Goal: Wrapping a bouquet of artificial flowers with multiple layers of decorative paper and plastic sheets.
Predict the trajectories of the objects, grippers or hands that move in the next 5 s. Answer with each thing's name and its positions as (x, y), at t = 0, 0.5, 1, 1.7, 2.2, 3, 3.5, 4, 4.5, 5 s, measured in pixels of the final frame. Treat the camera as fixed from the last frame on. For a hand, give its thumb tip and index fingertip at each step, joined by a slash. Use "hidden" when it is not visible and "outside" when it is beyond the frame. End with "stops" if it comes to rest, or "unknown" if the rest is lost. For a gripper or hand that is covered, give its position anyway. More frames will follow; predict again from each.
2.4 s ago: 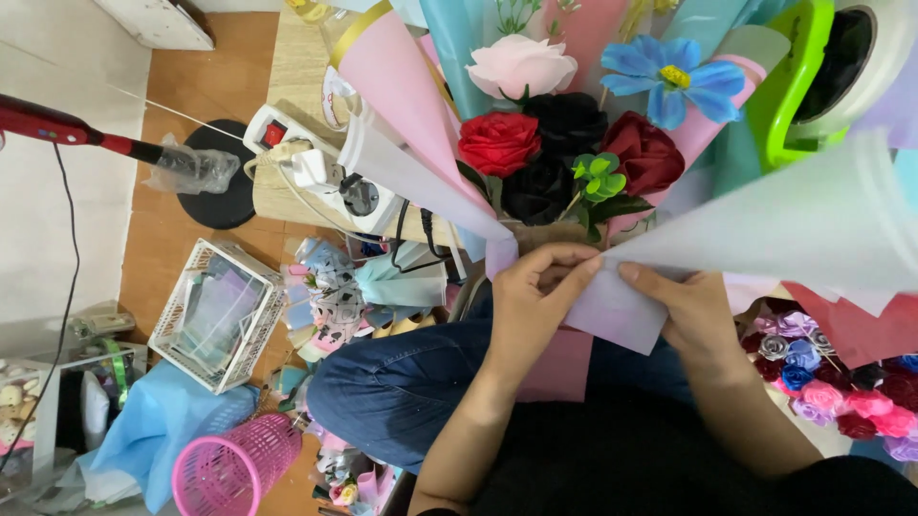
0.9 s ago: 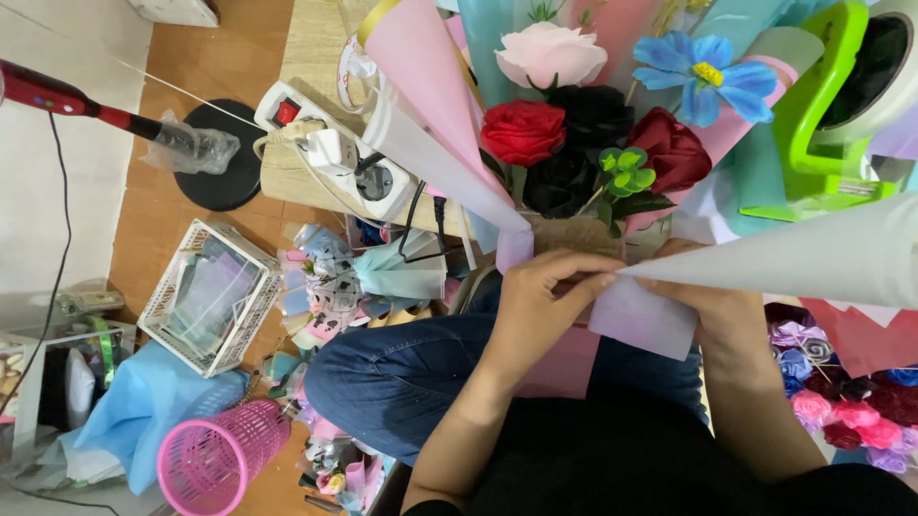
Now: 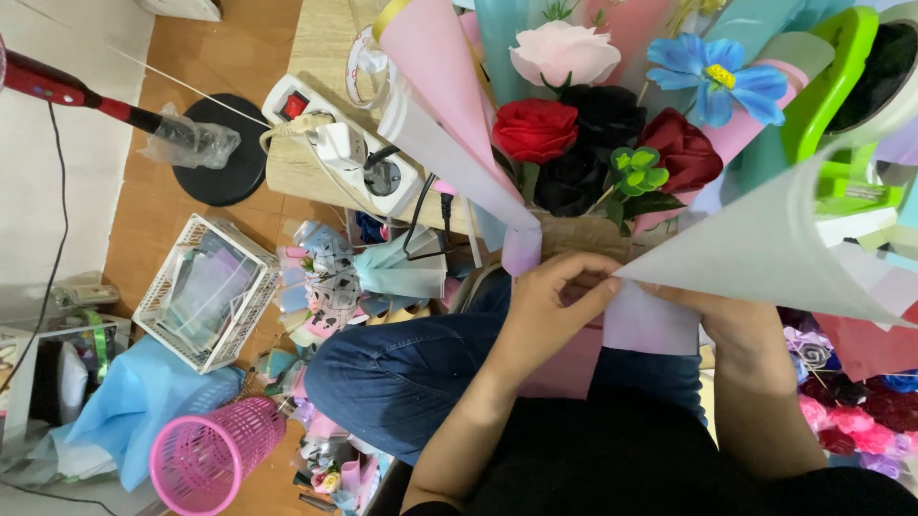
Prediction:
translucent white wrapping sheet: (760, 251) (759, 293) (779, 238) (770, 206) (781, 266) (768, 231) (748, 195) (740, 177) (751, 181) (746, 185)
left hand: (617, 281)/(622, 265) (609, 271)/(616, 260) (627, 267)/(614, 262) (618, 267)/(612, 241) (618, 264)/(623, 249) (606, 260)/(620, 244) (620, 263)/(624, 255) (606, 242)/(612, 241) (602, 242)/(607, 243) (596, 232)/(604, 238)
right hand: (673, 285)/(649, 269) (668, 281)/(648, 265) (642, 263)/(639, 250) (660, 268)/(733, 229) (657, 267)/(684, 241) (668, 272)/(724, 230) (661, 246)/(683, 216) (638, 234)/(671, 209) (641, 246)/(654, 238) (631, 238)/(645, 223)

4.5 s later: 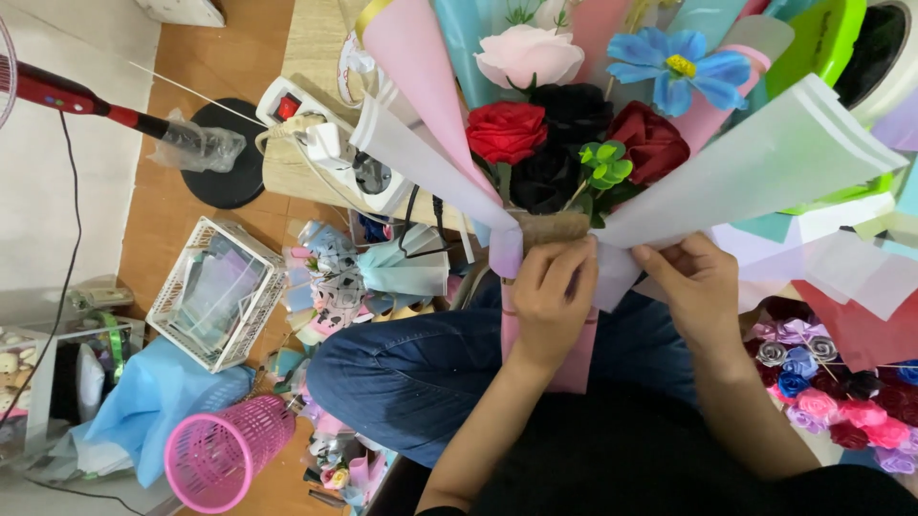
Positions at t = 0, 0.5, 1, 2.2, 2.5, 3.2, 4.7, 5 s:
translucent white wrapping sheet: (739, 175) (733, 180) (734, 168) (706, 145) (704, 141) (701, 151) (688, 221) (694, 218)
left hand: (588, 240)/(592, 241) (582, 230)/(589, 236) (582, 235)/(594, 231) (609, 269)/(610, 233) (600, 276)/(611, 227) (602, 269)/(607, 224) (576, 274)/(599, 256) (578, 271)/(598, 249)
right hand: (633, 242)/(646, 234) (623, 234)/(637, 219) (627, 229)/(629, 234) (655, 244)/(657, 214) (645, 226)/(643, 202) (623, 227)/(625, 206) (749, 178)/(781, 181) (777, 191)/(839, 179)

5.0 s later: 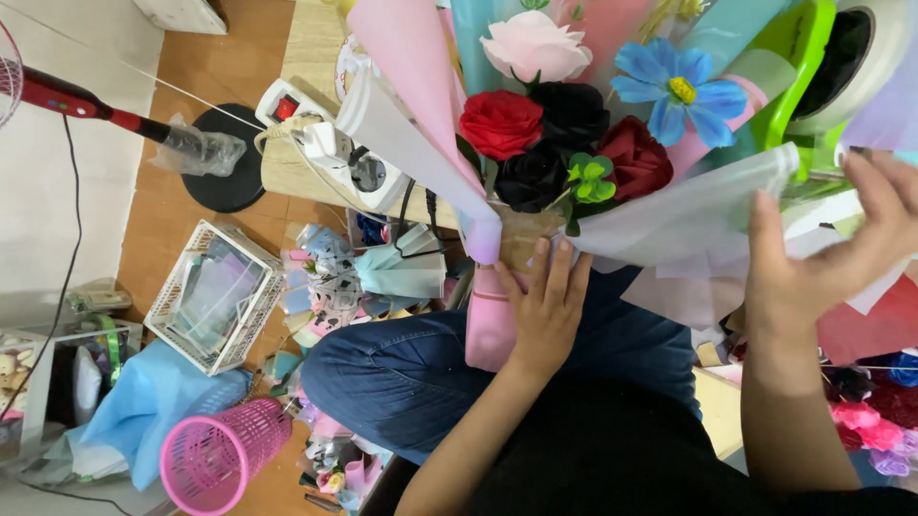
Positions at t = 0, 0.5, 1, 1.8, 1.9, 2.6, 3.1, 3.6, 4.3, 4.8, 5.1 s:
translucent white wrapping sheet: (681, 218) (701, 214) (708, 202) (695, 187) (701, 188) (706, 187) (703, 199) (698, 204) (682, 331) (694, 364) (688, 365)
artificial flower bouquet: (559, 132) (559, 128) (570, 128) (569, 124) (568, 121) (566, 122) (558, 120) (557, 126) (561, 193) stops
left hand: (570, 271)/(589, 248) (573, 271)/(597, 245) (577, 276)/(591, 250) (586, 271)/(597, 237) (584, 271)/(597, 236) (585, 274)/(596, 236) (573, 279)/(592, 240) (573, 271)/(565, 242) (566, 317)/(569, 301) (573, 351)/(589, 336) (580, 344)/(589, 329)
right hand: (758, 190)/(815, 177) (608, 249)/(612, 235) (609, 247)/(612, 231) (600, 231)/(598, 233) (601, 233)/(599, 234) (607, 249)/(610, 244) (603, 246)/(602, 243) (591, 260)/(595, 257) (607, 311)/(598, 283) (626, 349)/(604, 341) (643, 335)/(613, 313)

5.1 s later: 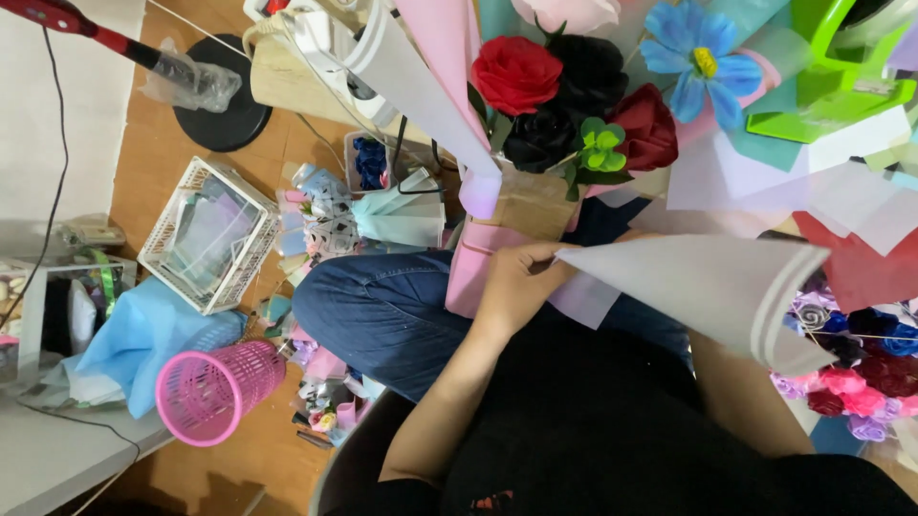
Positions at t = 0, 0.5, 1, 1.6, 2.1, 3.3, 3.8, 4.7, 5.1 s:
translucent white wrapping sheet: (688, 287) (702, 239) (690, 296) (691, 292) (732, 274) (691, 223) (680, 203) (677, 212) (680, 205)
artificial flower bouquet: (571, 92) (571, 92) (571, 92) (571, 92) (571, 92) (563, 84) (564, 77) (559, 78) (559, 69)
left hand: (578, 261)/(589, 246) (600, 254)/(607, 235) (600, 252)/(619, 234) (608, 249)/(618, 231) (612, 251)/(623, 232) (547, 188)/(561, 188) (545, 188)/(547, 183) (536, 180)/(541, 183) (544, 180)/(557, 183)
right hand: (643, 259)/(615, 237) (635, 253)/(634, 221) (668, 271)/(640, 244) (649, 245)/(631, 240) (647, 251)/(633, 249) (595, 211)/(590, 219) (595, 205)/(594, 218) (593, 196)/(596, 215) (589, 195)/(594, 218)

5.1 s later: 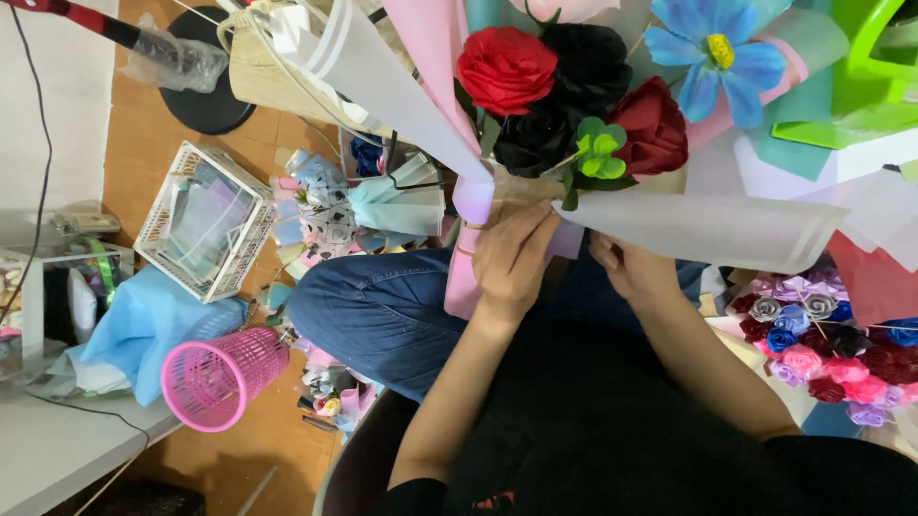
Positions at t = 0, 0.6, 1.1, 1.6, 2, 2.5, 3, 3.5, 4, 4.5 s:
translucent white wrapping sheet: (696, 229) (694, 216) (700, 200) (701, 209) (700, 200) (694, 215) (685, 193) (684, 184) (679, 185) (682, 193)
left hand: (551, 208)/(564, 212) (552, 217)/(559, 229) (585, 243)/(583, 220) (560, 223)/(576, 221) (568, 222)/(577, 217) (567, 225)/(575, 217) (564, 224)/(576, 216) (566, 221)/(576, 217) (561, 225)/(574, 217) (554, 220)/(564, 220)
right hand: (596, 207)/(601, 230) (593, 201)/(599, 230) (584, 199)/(591, 233) (682, 266)/(718, 219) (620, 217)/(626, 193) (637, 209)/(616, 198) (651, 210)/(625, 184) (690, 209)/(628, 154) (725, 213)/(662, 177) (753, 267)/(842, 169)

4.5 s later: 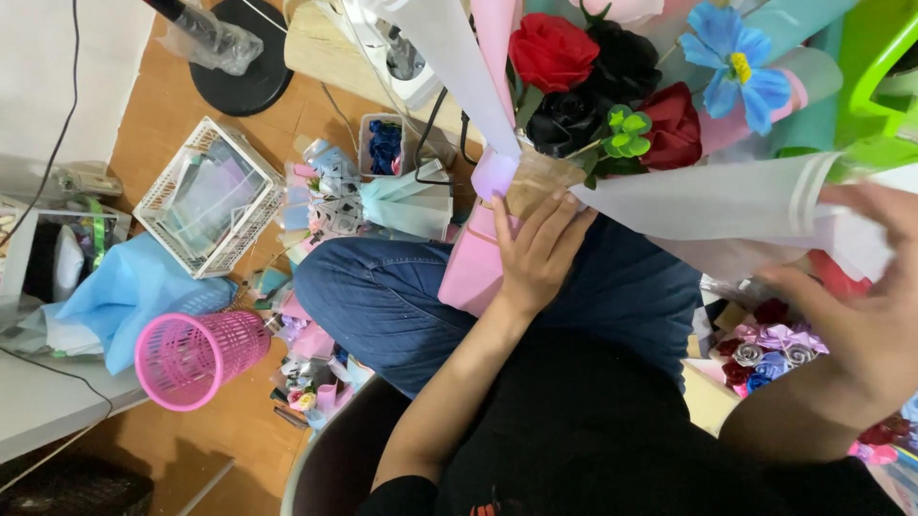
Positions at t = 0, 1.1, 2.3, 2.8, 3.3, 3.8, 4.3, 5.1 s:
translucent white wrapping sheet: (703, 198) (721, 185) (725, 179) (715, 170) (704, 196) (693, 202) (733, 268) (691, 247)
artificial flower bouquet: (602, 80) (602, 86) (603, 80) (603, 79) (554, 118) (571, 153) stops
left hand: (579, 214)/(590, 212) (582, 214)/(593, 210) (589, 207)/(599, 208) (590, 212)/(597, 206) (579, 256)/(575, 247) (595, 293)/(594, 282) (590, 314)/(598, 308) (572, 300)/(572, 281)
right hand: (764, 271)/(854, 181) (817, 210)/(851, 162) (840, 276)/(798, 275) (534, 266)/(560, 203) (553, 297)/(584, 243) (608, 262)/(606, 243) (622, 293)/(625, 278) (577, 297)/(602, 262)

